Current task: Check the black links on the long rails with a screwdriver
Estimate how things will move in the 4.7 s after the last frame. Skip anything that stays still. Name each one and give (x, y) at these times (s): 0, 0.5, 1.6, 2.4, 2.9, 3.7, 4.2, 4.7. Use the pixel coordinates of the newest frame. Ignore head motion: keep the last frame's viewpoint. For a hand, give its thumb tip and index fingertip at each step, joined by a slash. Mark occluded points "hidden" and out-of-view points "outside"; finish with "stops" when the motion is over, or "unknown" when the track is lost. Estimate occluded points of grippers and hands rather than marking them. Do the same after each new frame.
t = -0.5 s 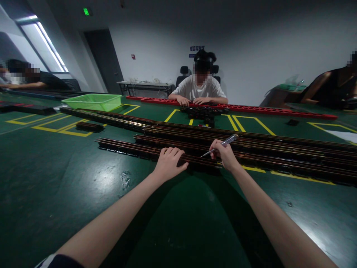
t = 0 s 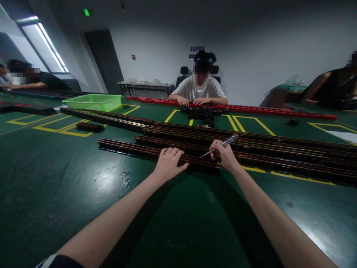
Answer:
long rail with black links: (156, 153) (154, 153) (147, 151) stops
left hand: (187, 162)/(183, 155) (184, 160)/(181, 154) (176, 158)/(183, 153) stops

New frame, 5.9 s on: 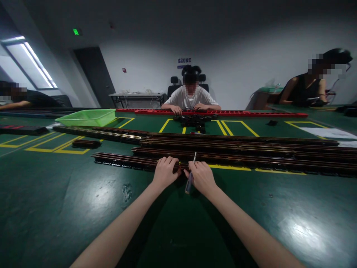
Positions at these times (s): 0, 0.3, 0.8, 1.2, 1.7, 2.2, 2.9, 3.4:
screwdriver with clear handle: (191, 174) (199, 175) (218, 173) (214, 172) (214, 172) (220, 168) (225, 168) (251, 182)
long rail with black links: (145, 163) (155, 163) (180, 166) (180, 167) (207, 171) (212, 169) (226, 169) (223, 170)
right hand: (186, 168)/(188, 168) (194, 171)/(196, 170) (219, 173)/(214, 169) (207, 170)/(212, 169) (214, 175)/(211, 167) (222, 174)/(219, 166) (226, 173)/(222, 166) (247, 179)/(245, 177)

